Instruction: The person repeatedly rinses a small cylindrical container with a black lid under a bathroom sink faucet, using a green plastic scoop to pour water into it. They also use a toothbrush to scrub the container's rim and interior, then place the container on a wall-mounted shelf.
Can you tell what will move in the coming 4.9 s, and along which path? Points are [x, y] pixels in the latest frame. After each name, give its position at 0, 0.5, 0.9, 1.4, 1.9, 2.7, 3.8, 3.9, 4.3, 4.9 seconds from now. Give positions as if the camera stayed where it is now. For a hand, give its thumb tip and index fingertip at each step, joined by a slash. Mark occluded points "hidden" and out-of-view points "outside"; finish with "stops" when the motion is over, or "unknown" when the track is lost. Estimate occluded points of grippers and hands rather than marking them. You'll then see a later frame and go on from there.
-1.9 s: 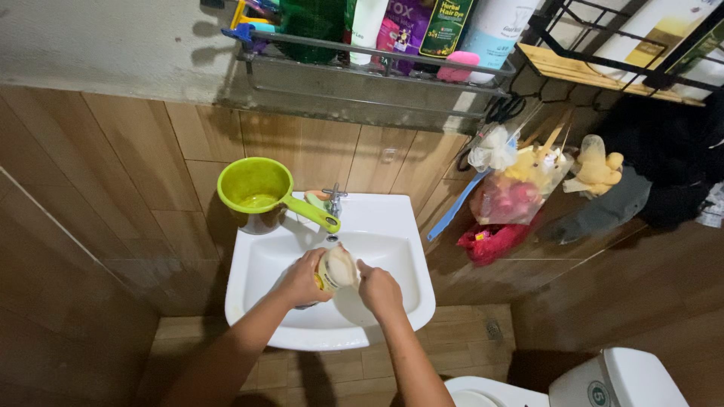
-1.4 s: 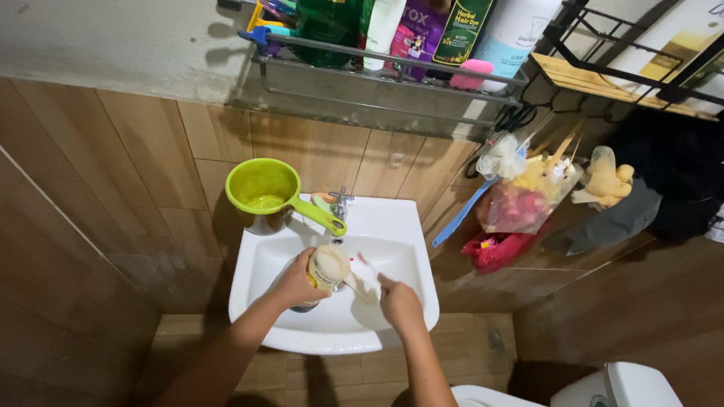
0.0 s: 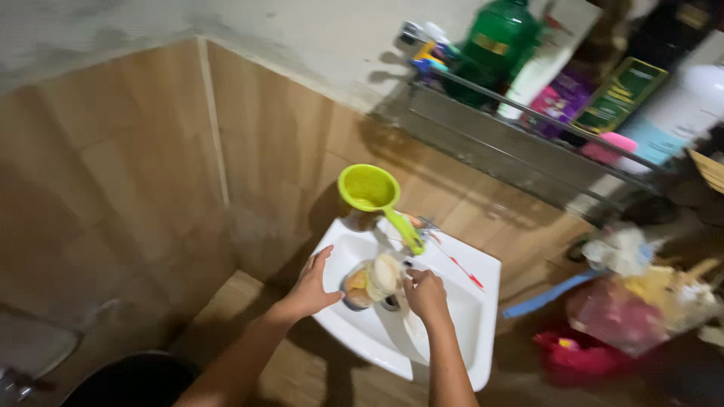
green plastic water scoop: [372, 197] [360, 203] [340, 210] [168, 273] outside outside outside outside [201, 368] [405, 294]
left hand: [341, 296]/[330, 246] [214, 343]/[190, 297] outside/[69, 378] outside outside outside outside outside/[1, 386] [122, 357]/[98, 303] [321, 307]/[328, 259]
right hand: [408, 280]/[408, 273] [401, 216]/[422, 197] [373, 221]/[377, 219] [230, 287]/[247, 284] outside outside outside outside outside [404, 343]/[408, 345]

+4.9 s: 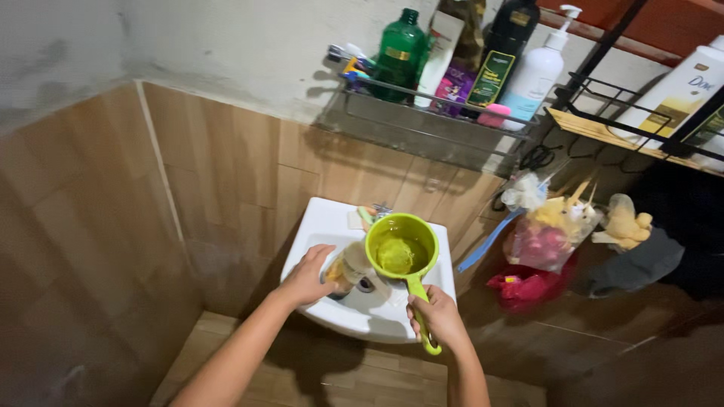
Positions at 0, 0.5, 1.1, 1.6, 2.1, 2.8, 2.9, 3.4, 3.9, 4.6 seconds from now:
green plastic water scoop: [403, 252] [420, 224] [408, 212] [402, 212] [399, 209] [328, 196] [328, 197] [332, 189] stops
jar with black lid: [347, 269] [355, 271] [363, 273] [362, 274] [368, 268] [354, 283] [357, 279] [344, 287] [359, 271] [356, 269]
red and white toothbrush: [428, 251] [428, 251] [428, 251] [428, 251] [428, 251] [428, 251] [428, 251] [428, 251] [414, 243] [382, 272]
left hand: [333, 288]/[331, 247] [370, 280]/[363, 240] [380, 276]/[375, 255] [381, 280]/[374, 252] [376, 279]/[367, 239] [357, 289]/[363, 278] [355, 291]/[361, 278] [350, 298]/[360, 272] [363, 285]/[358, 244] [362, 281]/[356, 245]
right hand: [409, 297]/[412, 300] [420, 272]/[422, 273] [411, 261]/[417, 265] [407, 261]/[414, 263] [404, 258]/[410, 261] [328, 231]/[329, 238] [325, 230]/[325, 237] [334, 229]/[331, 230] [424, 253]/[425, 253] [397, 294]/[391, 284]

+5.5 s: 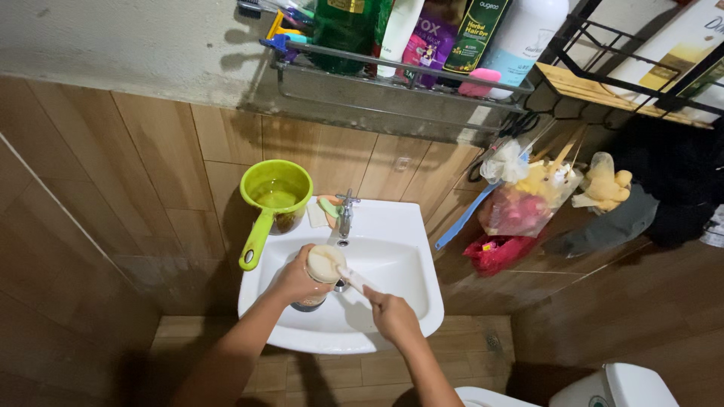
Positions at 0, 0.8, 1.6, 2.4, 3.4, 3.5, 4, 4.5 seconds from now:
red and white toothbrush: [355, 284] [354, 285] [352, 270] [352, 278] [329, 277] [331, 276] [351, 266] [354, 260]
left hand: [332, 289]/[316, 246] [331, 290]/[315, 248] [329, 289]/[311, 246] [326, 290]/[306, 247] [327, 292]/[311, 249] [327, 291]/[310, 248] [306, 292]/[294, 249] [228, 220]/[267, 233]
right hand: [373, 297]/[364, 286] [367, 303]/[359, 290] [362, 288]/[351, 275] [360, 284]/[348, 274] [346, 280]/[337, 266] [348, 278]/[338, 266] [360, 266]/[356, 259] [361, 258]/[363, 263]

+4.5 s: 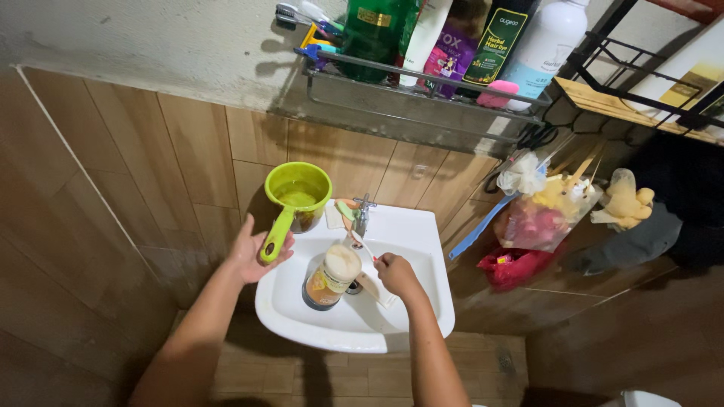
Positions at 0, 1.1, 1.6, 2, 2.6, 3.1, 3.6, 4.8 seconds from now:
green plastic water scoop: [295, 198] [313, 216] [315, 213] [314, 207] [300, 201] stops
jar with black lid: [333, 277] [333, 277] [333, 277] [333, 277] [333, 277] [333, 277] [333, 277] [349, 284]
red and white toothbrush: [366, 249] [347, 255] [342, 255] [342, 254] [366, 256] [390, 259] [402, 267] [375, 270]
left hand: [253, 217]/[287, 233] [296, 260]/[292, 264] [297, 260]/[289, 263] [296, 254]/[289, 258] [287, 232]/[287, 236] [286, 224]/[281, 236] [336, 251]/[330, 220] [338, 254]/[355, 280]
right hand: [376, 262]/[378, 268] [354, 264]/[357, 265] [349, 262]/[352, 261] [344, 266]/[350, 260] [371, 272]/[377, 266] [394, 276]/[397, 277] [405, 280]/[405, 286] [372, 296]/[377, 280]

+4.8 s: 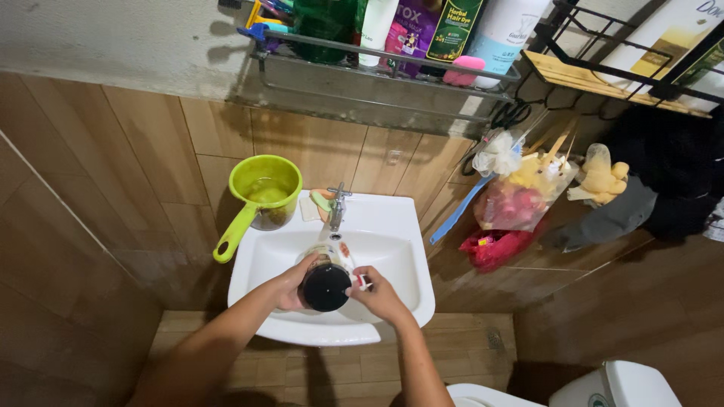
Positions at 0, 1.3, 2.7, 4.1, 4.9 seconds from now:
jar with black lid: [326, 283] [314, 271] [330, 267] [333, 268] [344, 270]
red and white toothbrush: [353, 266] [343, 276] [346, 254] [332, 265] [365, 255]
left hand: [315, 252]/[334, 277] [314, 297]/[309, 241] [341, 285]/[324, 240] [341, 284]/[331, 242] [357, 281]/[332, 234]
right hand: [351, 293]/[356, 276] [353, 295]/[350, 282] [357, 274]/[352, 259] [351, 283]/[340, 275] [373, 268]/[366, 261]

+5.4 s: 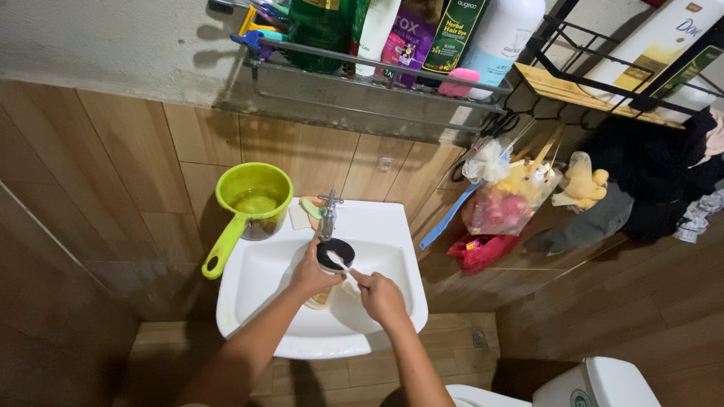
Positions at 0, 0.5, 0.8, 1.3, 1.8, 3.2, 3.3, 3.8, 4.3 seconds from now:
red and white toothbrush: [343, 266] [339, 274] [330, 267] [337, 272] [341, 270] [344, 267] [337, 268] [345, 263] [364, 254]
right hand: [362, 284]/[351, 270] [363, 287]/[350, 278] [356, 285]/[342, 272] [362, 289]/[349, 276] [362, 287]/[351, 274] [352, 287]/[348, 272] [352, 290]/[346, 273] [351, 286]/[348, 272] [367, 268]/[368, 262]

